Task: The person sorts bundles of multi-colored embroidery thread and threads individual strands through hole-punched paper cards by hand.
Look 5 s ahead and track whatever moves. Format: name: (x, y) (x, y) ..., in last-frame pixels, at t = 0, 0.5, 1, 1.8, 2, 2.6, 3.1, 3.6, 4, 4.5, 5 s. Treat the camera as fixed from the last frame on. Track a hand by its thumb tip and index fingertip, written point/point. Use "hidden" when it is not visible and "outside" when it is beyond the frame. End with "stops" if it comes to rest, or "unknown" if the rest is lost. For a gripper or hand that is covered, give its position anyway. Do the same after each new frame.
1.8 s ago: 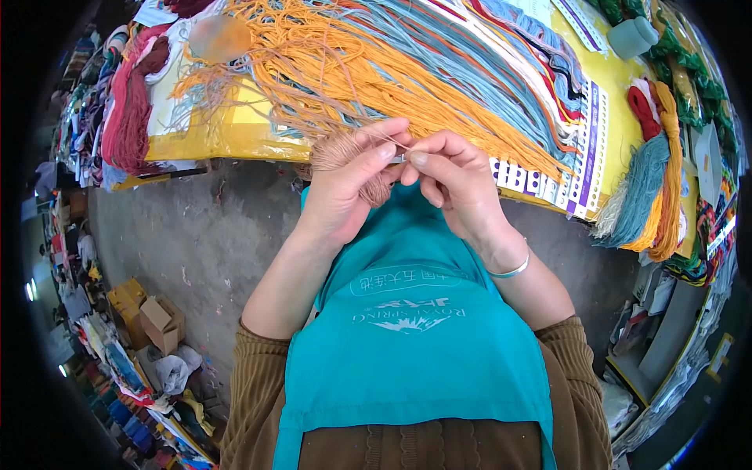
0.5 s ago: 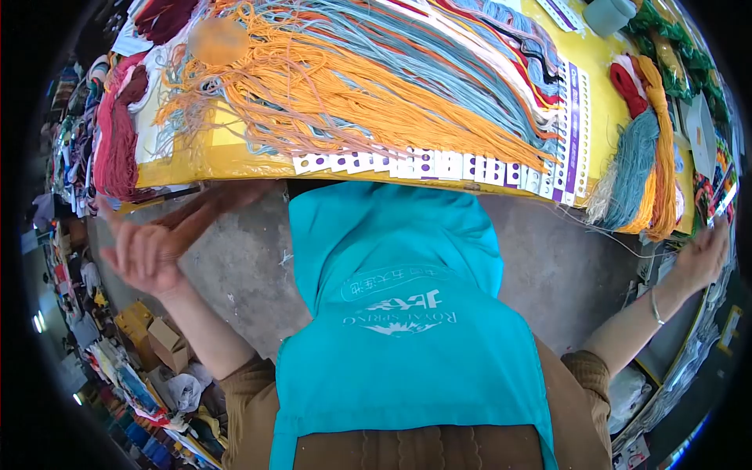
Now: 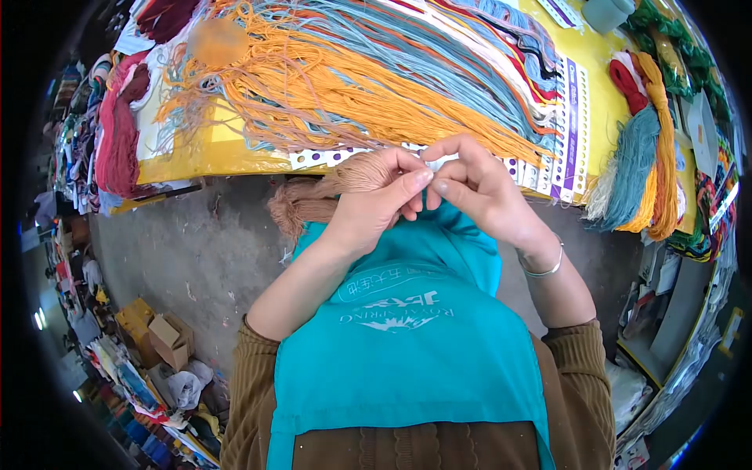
tan embroidery thread bundle: (329, 188) (341, 179) (350, 170) (342, 164) (343, 171) (346, 194) (245, 150) (344, 181) stops
left hand: (423, 171)/(427, 177) (428, 160)/(435, 159) (427, 155)/(429, 158) (415, 151)/(418, 158) (430, 159)/(436, 174) (405, 131)/(379, 144) (218, 94)/(247, 78) (349, 138)/(400, 125) (351, 141)/(405, 130) (357, 141)/(406, 131) (366, 147)/(407, 134)
right hand: (437, 185)/(429, 160) (455, 143)/(455, 145) (450, 149)/(451, 149) (432, 156)/(444, 149) (429, 153)/(445, 147) (440, 138)/(446, 134) (445, 148)/(445, 137) (370, 169)/(368, 163) (379, 169)/(379, 162) (380, 172)/(379, 166) (401, 167)/(399, 166)

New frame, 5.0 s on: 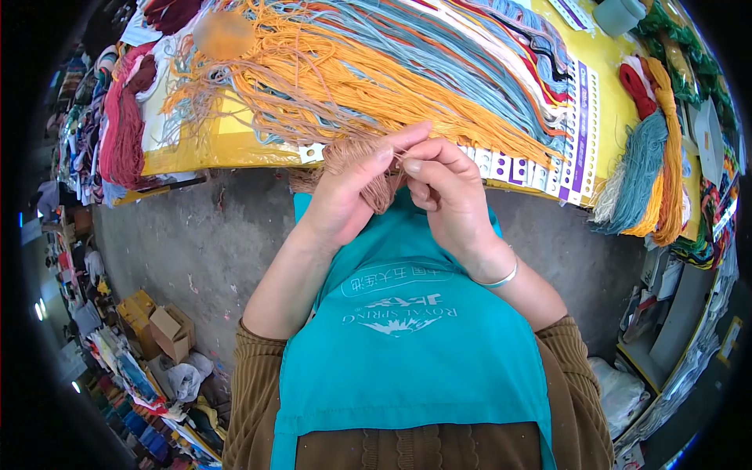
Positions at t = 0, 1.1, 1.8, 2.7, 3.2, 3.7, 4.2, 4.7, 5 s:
tan embroidery thread bundle: (355, 172) (206, 194) (345, 183) (367, 168) (372, 157) (390, 146) (257, 144) (269, 153) (259, 155)
white and purple hole-punched card: hidden (453, 158) hidden (461, 158) (461, 154) (474, 167) (377, 122) (372, 117) (431, 135)
left hand: (380, 143)/(421, 131) (114, 205)/(115, 189) (435, 172)/(436, 184) (456, 152)/(460, 153) (450, 149)/(456, 158) (472, 154)/(464, 170) (215, 55)/(219, 61) (232, 67)/(242, 80) (222, 78)/(238, 78)
right hand: (414, 163)/(412, 163) (696, 223)/(690, 231) (454, 189)/(445, 164) (475, 153)/(475, 152) (463, 155)/(472, 147) (469, 140)/(470, 133) (470, 149)/(470, 135) (383, 144)/(378, 122) (446, 154)/(437, 141)

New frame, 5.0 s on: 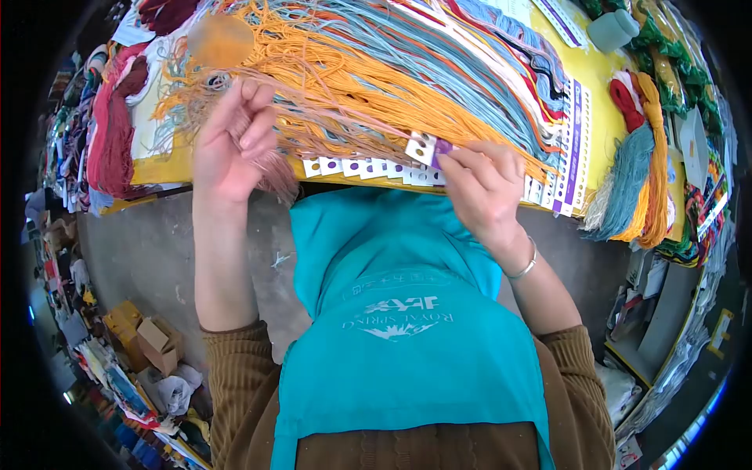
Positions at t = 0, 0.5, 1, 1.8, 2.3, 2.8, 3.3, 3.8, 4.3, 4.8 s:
tan embroidery thread bundle: (273, 172) (257, 149) (220, 161) (382, 206) (413, 201) (443, 190) (432, 187) (443, 209) (424, 203) (370, 189)
white and purple hole-punched card: (437, 152) (465, 171) (463, 172) (463, 168) (472, 169) (474, 161) hidden hidden hidden hidden
left hand: (233, 87)/(252, 88) (207, 69)/(220, 59) (181, 91)/(203, 66) (438, 206)/(445, 185) (475, 202)/(483, 192) (509, 190)/(515, 187) (474, 194)/(484, 191) (456, 170)/(487, 166) (450, 181)/(472, 171) (324, 163)/(326, 180)
right hand: (455, 172)/(449, 161) (476, 185)/(474, 175) (495, 193)/(500, 177) (526, 180)/(529, 171) (546, 177)/(550, 170) (552, 172)/(558, 167) (511, 190)/(513, 181) (464, 213)/(463, 205) (479, 198)/(477, 198) (609, 210)/(607, 219)

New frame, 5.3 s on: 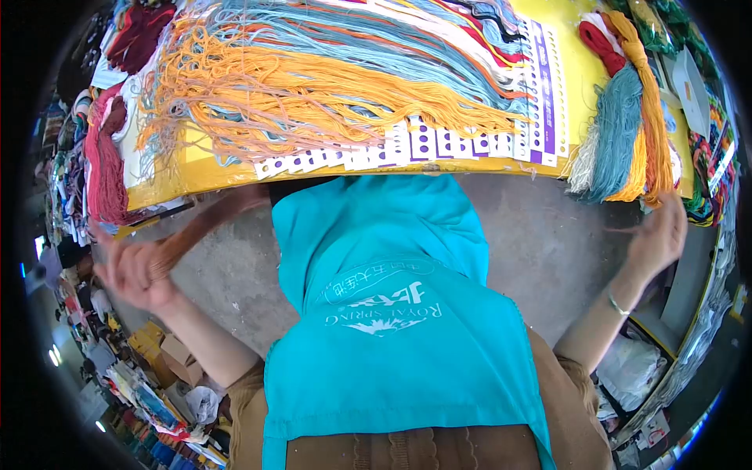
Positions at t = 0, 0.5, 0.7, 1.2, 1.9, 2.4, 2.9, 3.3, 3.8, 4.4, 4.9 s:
tan embroidery thread bundle: (194, 231) (324, 190) (316, 188) (332, 170) (341, 158) (337, 148) (334, 156) (317, 187) (257, 178) (340, 178) (344, 166)
left hand: (98, 269)/(93, 217) (401, 176)/(406, 182) (394, 155)/(406, 155) (414, 143)/(420, 139) (422, 137)/(433, 145) (402, 134)/(405, 141) (422, 127)/(432, 150) (337, 99)/(317, 116) (227, 115)/(270, 89) (344, 135)/(393, 122) (368, 145)/(400, 128)
right hand: (668, 201)/(672, 190) (419, 193)/(411, 167) (433, 154)/(433, 151) (444, 137)/(447, 137) (438, 137)/(445, 136) (433, 137)/(440, 134) (424, 126)/(434, 124) (436, 128)/(437, 117) (433, 131)/(432, 123) (391, 152)/(388, 152) (412, 145)/(412, 147)

